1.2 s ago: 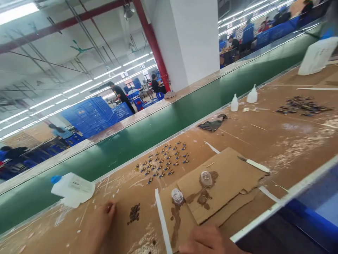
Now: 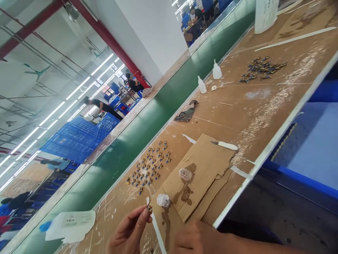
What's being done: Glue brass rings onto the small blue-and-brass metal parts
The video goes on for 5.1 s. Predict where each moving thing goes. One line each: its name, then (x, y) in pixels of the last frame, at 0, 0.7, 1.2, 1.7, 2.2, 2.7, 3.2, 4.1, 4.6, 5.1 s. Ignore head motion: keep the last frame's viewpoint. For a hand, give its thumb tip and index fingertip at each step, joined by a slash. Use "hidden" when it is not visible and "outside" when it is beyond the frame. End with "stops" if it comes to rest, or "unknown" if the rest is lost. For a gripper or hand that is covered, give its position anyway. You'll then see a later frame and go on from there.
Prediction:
small blue-and-brass metal part: (149, 208) (182, 169) (185, 168) (185, 168) (156, 217) outside outside outside outside outside
left hand: (149, 211)/(146, 207) (181, 169)/(179, 171) (184, 166)/(182, 169) (185, 167)/(184, 171) (155, 218)/(149, 217) outside outside outside outside outside
right hand: outside (168, 253)/(169, 250) (170, 251)/(169, 251) outside/(171, 250) outside outside outside outside outside outside

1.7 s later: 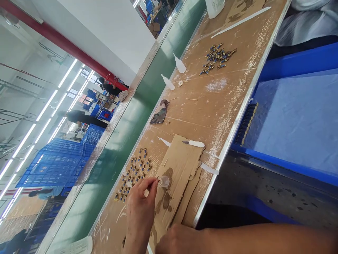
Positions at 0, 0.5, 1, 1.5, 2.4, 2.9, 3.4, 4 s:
small blue-and-brass metal part: (158, 181) (135, 241) outside outside outside outside outside outside
left hand: (157, 180)/(158, 183) (132, 246)/(130, 242) outside outside outside outside outside outside

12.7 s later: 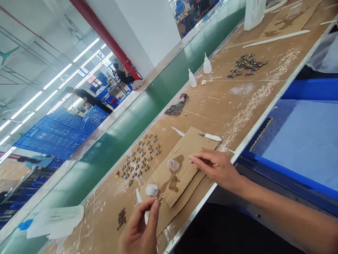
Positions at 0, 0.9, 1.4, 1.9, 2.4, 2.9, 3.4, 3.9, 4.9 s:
small blue-and-brass metal part: (160, 199) (171, 161) (174, 160) (174, 159) (168, 166) (138, 240) (139, 230) (170, 161) (133, 230)
left hand: (159, 195)/(154, 195) (172, 160)/(166, 162) (173, 158)/(170, 160) (174, 158)/(172, 161) (169, 167)/(165, 170) (137, 247)/(134, 247) (137, 232)/(133, 230) (168, 161)/(168, 163) (135, 230)/(128, 234)

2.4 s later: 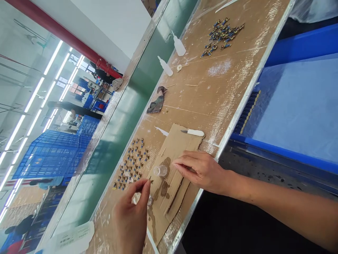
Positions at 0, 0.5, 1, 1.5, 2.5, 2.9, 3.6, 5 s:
small blue-and-brass metal part: (151, 181) outside (134, 252) (154, 171) (132, 247) (141, 252) (143, 249) (145, 245)
left hand: (150, 183)/(149, 185) outside outside/(129, 251) (151, 173)/(153, 174) (131, 250)/(130, 251) outside (141, 253)/outside (142, 248)/(144, 251)
right hand: (176, 166)/(174, 167) (178, 172)/(175, 173) (175, 174)/(173, 174) (175, 170)/(173, 169) (179, 174)/(174, 174) (173, 220)/(166, 222) (174, 218)/(167, 219) (174, 218)/(168, 218)

